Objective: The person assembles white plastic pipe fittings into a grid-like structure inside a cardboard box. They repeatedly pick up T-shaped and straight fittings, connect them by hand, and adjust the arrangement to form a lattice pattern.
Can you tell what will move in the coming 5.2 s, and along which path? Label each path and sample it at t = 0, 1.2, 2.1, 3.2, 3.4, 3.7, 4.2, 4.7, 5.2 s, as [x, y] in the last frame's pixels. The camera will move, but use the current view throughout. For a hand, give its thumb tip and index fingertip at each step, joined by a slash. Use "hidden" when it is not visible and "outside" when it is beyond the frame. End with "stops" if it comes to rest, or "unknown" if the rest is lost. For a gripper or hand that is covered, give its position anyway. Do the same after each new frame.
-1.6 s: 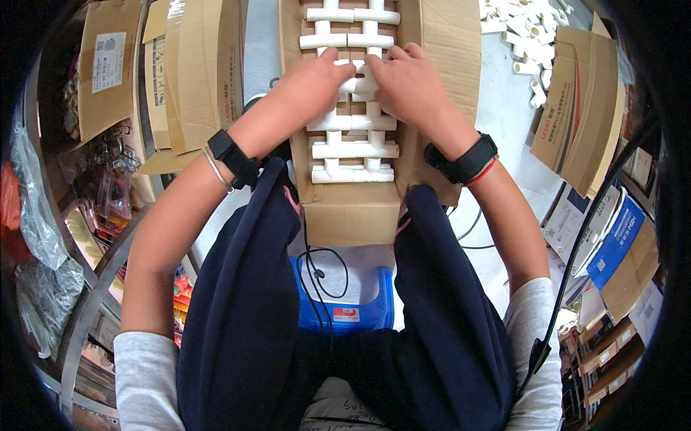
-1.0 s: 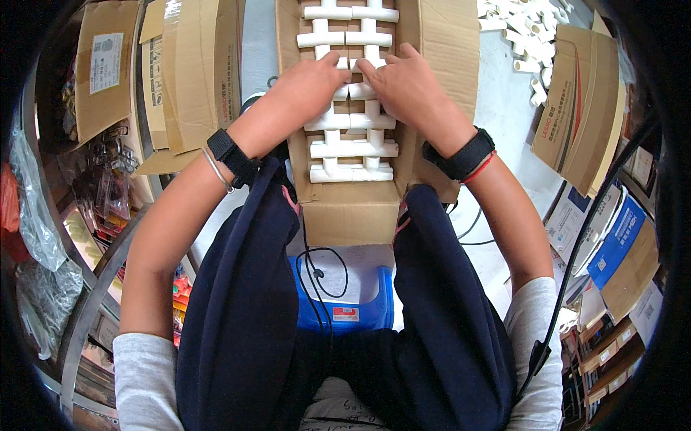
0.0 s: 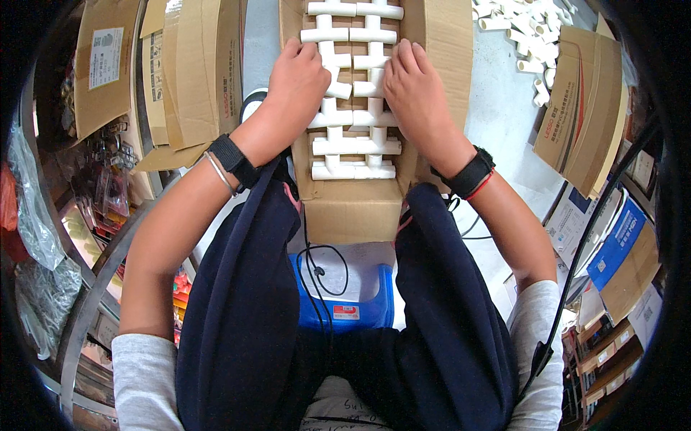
right hand: [402, 81]/[401, 66] [396, 88]/[396, 84] stops

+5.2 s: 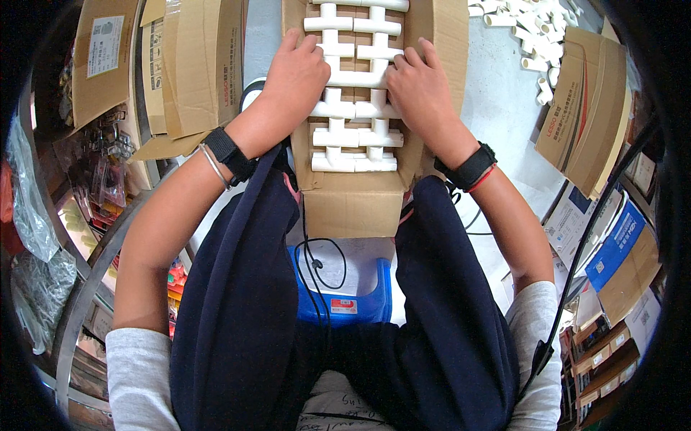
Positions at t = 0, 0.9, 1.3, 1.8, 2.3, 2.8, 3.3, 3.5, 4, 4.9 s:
left hand: [312, 83]/[307, 72] [312, 103]/[308, 103] [311, 108]/[307, 106] [316, 147]/[313, 131] [315, 140]/[310, 135] [317, 143]/[314, 137] [332, 80]/[340, 66] [325, 54]/[340, 34] [319, 64]/[331, 53] [316, 66]/[330, 59]
right hand: [404, 83]/[402, 79] [408, 112]/[408, 100] [403, 109]/[405, 100] [404, 141]/[407, 128] [396, 141]/[397, 121] [396, 144]/[397, 121] [496, 64]/[510, 40] [525, 49]/[549, 36] [512, 40]/[523, 36] [517, 70]/[508, 88]

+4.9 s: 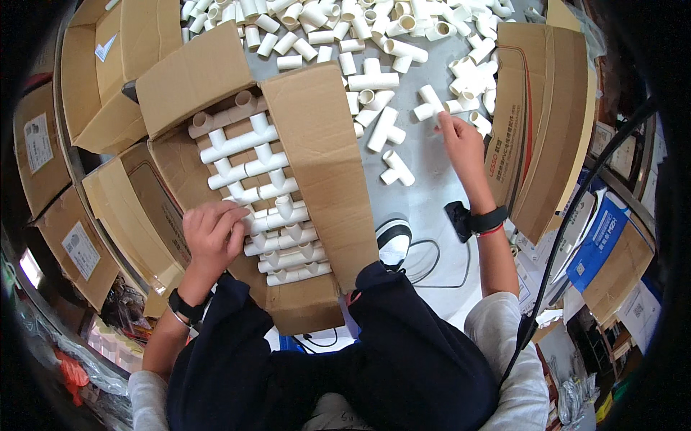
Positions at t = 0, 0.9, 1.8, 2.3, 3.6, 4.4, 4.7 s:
white plastic T fitting: [384, 129] [383, 130] [406, 131] [329, 232] [245, 116] [245, 156] [261, 177]
white plastic T fitting: [430, 103] [430, 103] [430, 103] [430, 103] [448, 120] [262, 185] [264, 180]
left hand: [235, 220]/[241, 214] [240, 216]/[245, 213] [241, 215]/[247, 209] [314, 231]/[329, 210] [232, 163]/[227, 116] [226, 184]/[220, 159] [245, 198]/[245, 181]
right hand: [442, 113]/[438, 132] [384, 144]/[403, 141] [410, 144]/[413, 146] [337, 250]/[336, 223] [450, 124]/[450, 126] [287, 172]/[273, 152] [279, 164]/[286, 145]

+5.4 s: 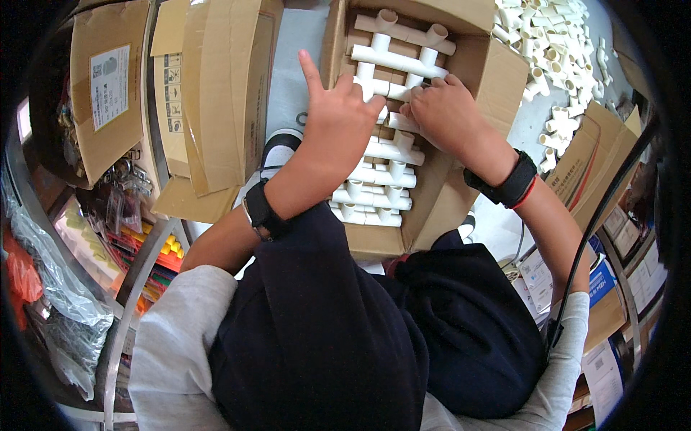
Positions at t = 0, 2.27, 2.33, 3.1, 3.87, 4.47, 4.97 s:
left hand: [355, 111]/[366, 106] [356, 113]/[367, 108] [356, 113]/[367, 108] [382, 103]/[393, 92] [389, 106]/[397, 106] unknown
right hand: [405, 110]/[422, 111] [417, 131]/[412, 120] [417, 132]/[412, 120] [527, 99]/[537, 81] [549, 123]/[555, 133] [560, 136]/[555, 139] [555, 133]/[558, 129]

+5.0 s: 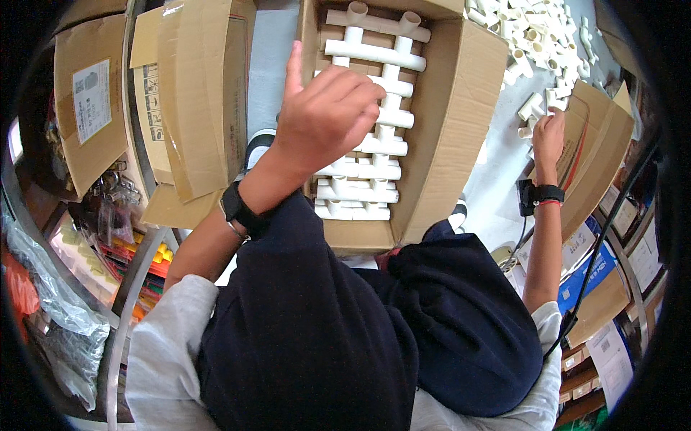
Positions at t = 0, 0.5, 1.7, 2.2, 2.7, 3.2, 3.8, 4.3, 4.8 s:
white plastic T fitting: hidden [535, 107] [534, 132] [536, 74] [406, 64] [366, 64] [362, 75] [359, 75] [356, 76]
white plastic T fitting: hidden hidden [522, 143] [554, 101] [440, 74] [413, 75] [390, 77] [384, 83] [384, 81]
left hand: [368, 101]/[376, 99] [369, 101]/[376, 97] [366, 101]/[375, 98] [335, 53]/[353, 37] [377, 95]/[386, 44] [370, 85]/[362, 52] [354, 70]/[356, 56] [362, 73]/[358, 57] [342, 81]/[357, 67]
right hand: [543, 115]/[546, 111] [538, 112]/[545, 106] [528, 125]/[535, 128] [559, 70]/[554, 61] [435, 48]/[414, 67] [427, 54]/[407, 51] [395, 63]/[408, 62] [387, 67]/[394, 62] [397, 88]/[393, 72]

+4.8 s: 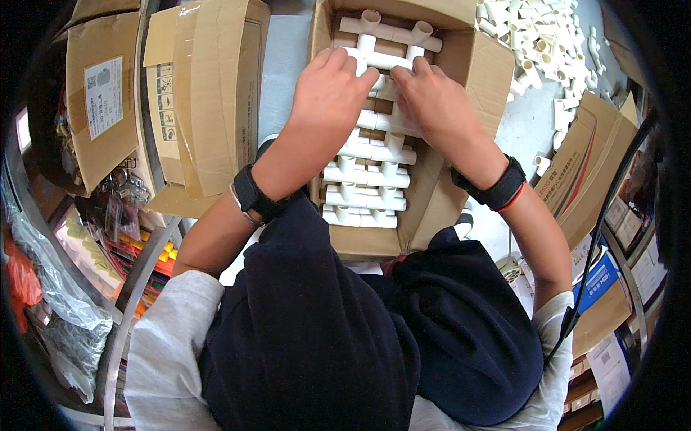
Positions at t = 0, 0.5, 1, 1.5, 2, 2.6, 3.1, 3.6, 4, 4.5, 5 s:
white plastic T fitting: [395, 89] [395, 92] [395, 93] [397, 93] [408, 99] stops
handful of white pipe fittings: hidden hidden hidden hidden hidden hidden hidden hidden [537, 59] [514, 59] [540, 96]
left hand: [353, 89]/[369, 74] [350, 90]/[369, 79] [347, 93]/[360, 83] [347, 99]/[365, 80] [330, 110]/[330, 107] [333, 111]/[331, 112] [355, 111]/[359, 92] [396, 123]/[414, 101] [380, 152]/[395, 143] [404, 170]/[415, 168] [455, 120]/[489, 80]
right hand: [408, 96]/[405, 81] [400, 98]/[396, 78] [401, 95]/[399, 81] [405, 95]/[407, 81] [426, 128]/[428, 122] [421, 129]/[423, 126] [497, 110]/[504, 93] [551, 120]/[556, 98] [522, 87]/[543, 56] [506, 79]/[524, 56] [521, 103]/[539, 78]

